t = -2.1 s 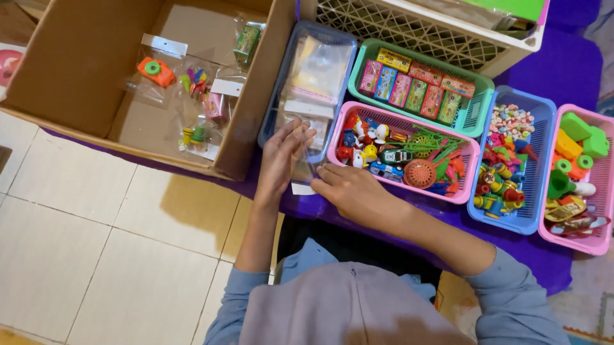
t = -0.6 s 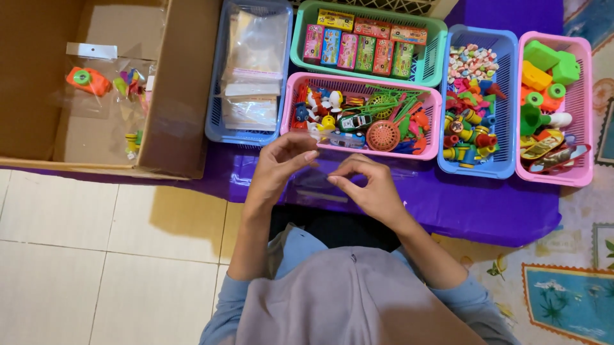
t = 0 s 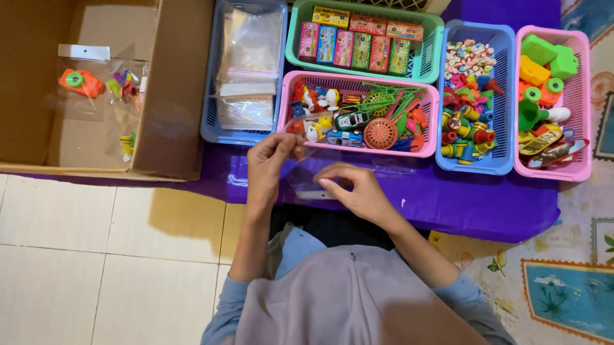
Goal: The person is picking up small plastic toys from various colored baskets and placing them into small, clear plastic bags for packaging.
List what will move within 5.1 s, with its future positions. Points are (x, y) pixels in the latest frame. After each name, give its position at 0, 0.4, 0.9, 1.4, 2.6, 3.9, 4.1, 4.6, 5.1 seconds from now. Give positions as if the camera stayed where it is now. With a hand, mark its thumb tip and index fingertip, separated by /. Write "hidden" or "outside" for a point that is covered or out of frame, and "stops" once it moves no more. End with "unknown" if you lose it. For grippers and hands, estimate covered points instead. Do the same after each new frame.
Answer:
clear plastic bag with white header: (313, 171) (316, 172) (315, 163) (314, 163) (279, 158) stops
left hand: (292, 135)/(301, 140) (294, 148)/(304, 127) (304, 142)/(311, 142) (296, 138)/(306, 137) (265, 138)/(266, 134) (264, 141)/(265, 136) (263, 141)/(265, 137) (270, 144)/(271, 139) (269, 140)/(271, 135)
right hand: (319, 182)/(317, 177) (321, 183)/(323, 182) (317, 186)/(316, 172) (323, 183)/(320, 181) (315, 137)/(310, 123) (334, 116)/(330, 113) (331, 123)/(334, 118) (330, 131)/(337, 116) (330, 112)/(331, 105)

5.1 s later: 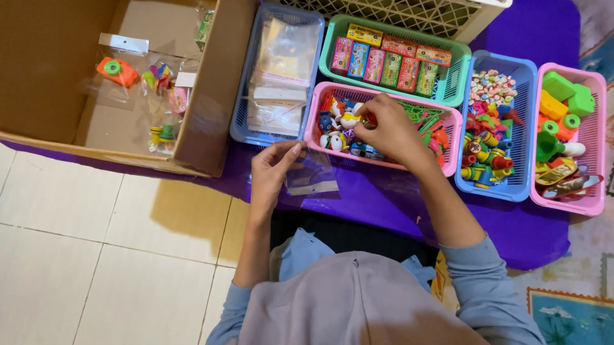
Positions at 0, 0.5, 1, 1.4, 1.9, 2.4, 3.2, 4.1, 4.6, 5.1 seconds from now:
clear plastic bag with white header: (309, 169) (312, 169) (311, 171) (313, 170) (334, 174) (349, 171) (360, 174) (362, 189) (368, 194) (371, 190)
red and white toy figure: hidden (369, 123) (362, 128) (357, 132) (393, 115) (408, 133) (405, 132) (420, 125) (406, 149) (410, 157)
left hand: (300, 146)/(302, 142) (306, 145)/(306, 141) (305, 147)/(306, 142) (306, 147)/(307, 142) (333, 153)/(334, 147) (358, 158)/(360, 148) (364, 173)/(366, 161) (365, 175)/(363, 170) (368, 188)/(367, 178) (364, 189)/(365, 180)
right hand: (358, 126)/(359, 119) (357, 130)/(355, 119) (350, 138)/(354, 128) (354, 137)/(353, 125) (380, 129)/(392, 92) (401, 142)/(398, 113) (398, 137)/(395, 117) (428, 130)/(420, 112) (412, 156)/(401, 142) (421, 162)/(406, 144)

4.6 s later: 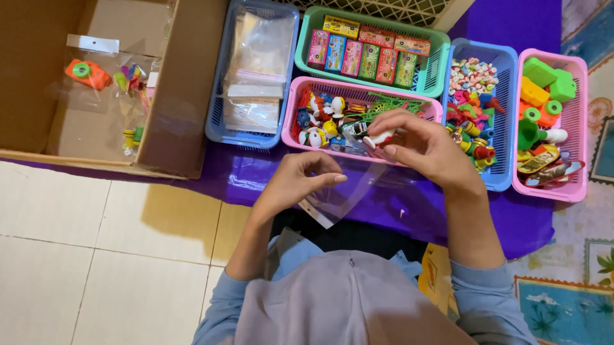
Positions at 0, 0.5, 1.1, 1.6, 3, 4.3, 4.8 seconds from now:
clear plastic bag with white header: (343, 187) (346, 183) (344, 193) (346, 195) (343, 188) (346, 176) (346, 174)
red and white toy figure: (378, 140) (382, 147) (381, 160) (383, 156) (357, 168) (349, 183) (350, 178)
left hand: (344, 181)/(343, 171) (341, 182)/(342, 173) (345, 186)/(344, 182) (348, 184)/(349, 185) (350, 176)/(355, 162) (350, 181)/(352, 162) (332, 185)/(336, 153)
right hand: (384, 146)/(372, 132) (393, 153)/(377, 134) (390, 165)/(377, 148) (396, 148)/(378, 139) (363, 168)/(359, 162) (357, 182)/(358, 178) (367, 168)/(372, 166)

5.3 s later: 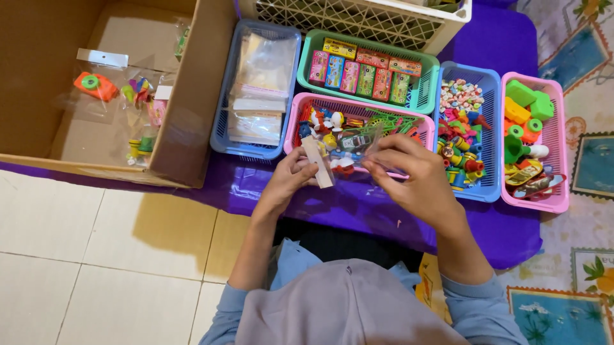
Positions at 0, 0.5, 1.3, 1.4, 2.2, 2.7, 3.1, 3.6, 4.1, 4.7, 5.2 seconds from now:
clear plastic bag with white header: (341, 156) (327, 156) (273, 146) (271, 144) (261, 142) (276, 132) (306, 136) (331, 142) (337, 149) stops
red and white toy figure: (342, 166) (327, 165) (268, 154) (266, 148) (264, 145) (276, 144) (298, 148) (320, 155) (327, 161) stops
thin red plastic stick toy: hidden hidden hidden hidden hidden (356, 105) (401, 105) (386, 126) (364, 143) (351, 156) (347, 156)
left hand: (319, 164)/(320, 150) (325, 173)/(329, 158) (269, 151)/(273, 145) (264, 147)/(270, 140) (255, 145)/(269, 138) (268, 144)/(279, 136) (295, 150)/(299, 141) (320, 157)/(323, 147) (326, 160)/(334, 156) (327, 165)/(329, 146) (319, 159)/(324, 148)
right hand: (366, 163)/(366, 164) (361, 172)/(360, 170) (365, 117)/(355, 113) (351, 119)/(345, 114) (295, 129)/(292, 128) (373, 93)/(372, 87) (426, 97)/(431, 93) (409, 118)/(415, 117) (372, 144)/(373, 135) (381, 158)/(369, 151) (374, 158)/(366, 147)

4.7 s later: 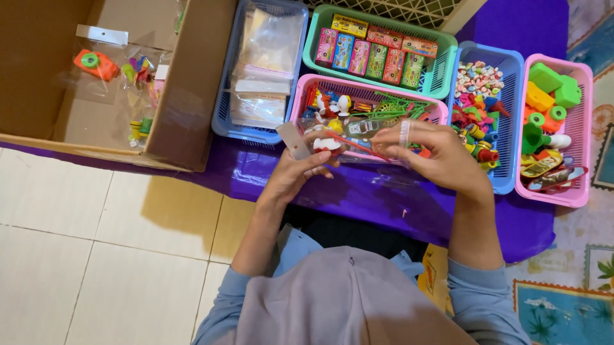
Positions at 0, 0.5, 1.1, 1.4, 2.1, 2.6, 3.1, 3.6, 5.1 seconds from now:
clear plastic bag with white header: (341, 141) (340, 142) (334, 138) (329, 136) (281, 126) (284, 128) (287, 129) (291, 128) (321, 130)
red and white toy figure: (328, 147) (327, 148) (326, 145) (323, 145) (285, 132) (289, 133) (291, 134) (293, 135) (317, 140)
thin red plastic stick toy: (355, 146) (351, 145) (341, 140) (328, 136) (286, 122) (290, 125) (292, 126) (295, 126) (321, 133)
yellow and white toy figure: (335, 126) (335, 126) (335, 126) (335, 126) (335, 126) (335, 126) (335, 126) (332, 123) (398, 119)
left hand: (330, 154)/(333, 133) (323, 147)/(328, 135) (317, 138)/(331, 130) (311, 134)/(320, 132) (265, 127)/(282, 120) (268, 127)/(285, 118) (272, 128)/(289, 119) (276, 129)/(290, 120) (305, 132)/(315, 126)
right hand: (387, 149)/(374, 141) (379, 148)/(372, 137) (370, 152)/(366, 144) (368, 146)/(363, 140) (363, 121)/(355, 110) (334, 136)/(346, 127) (334, 135)/(344, 126) (330, 133)/(337, 129) (402, 106)/(382, 99)

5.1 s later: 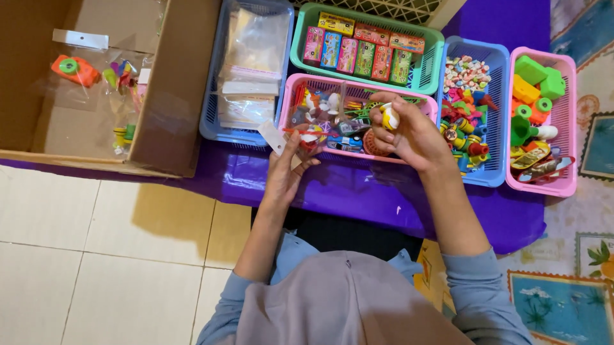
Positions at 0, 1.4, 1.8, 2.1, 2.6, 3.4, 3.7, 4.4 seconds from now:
clear plastic bag with white header: (312, 129) (347, 141) (351, 145) (349, 145) (342, 138) (355, 142) (356, 145) (355, 152)
red and white toy figure: (309, 140) (334, 155) (336, 159) (334, 159) (335, 150) (352, 153) (356, 156) (357, 163)
thin red plastic stick toy: (312, 133) (342, 150) (346, 154) (344, 154) (337, 142) hidden hidden hidden
yellow and white toy figure: (389, 116) (387, 134) (367, 146) (352, 145) (344, 130) (357, 133) (355, 137) (348, 144)
left hand: (296, 133)/(306, 126) (328, 147)/(334, 139) (331, 147)/(339, 146) (326, 146)/(338, 146) (327, 146)/(335, 144) (349, 158)/(351, 149) (354, 161)/(354, 149) (349, 156)/(354, 155)
right hand: (393, 103)/(372, 96) (394, 142)/(398, 124) (395, 146)/(396, 138) (404, 135)/(387, 135) (378, 157)/(397, 97) (361, 135)/(370, 122) (361, 141)/(369, 128) (349, 159)/(352, 131)

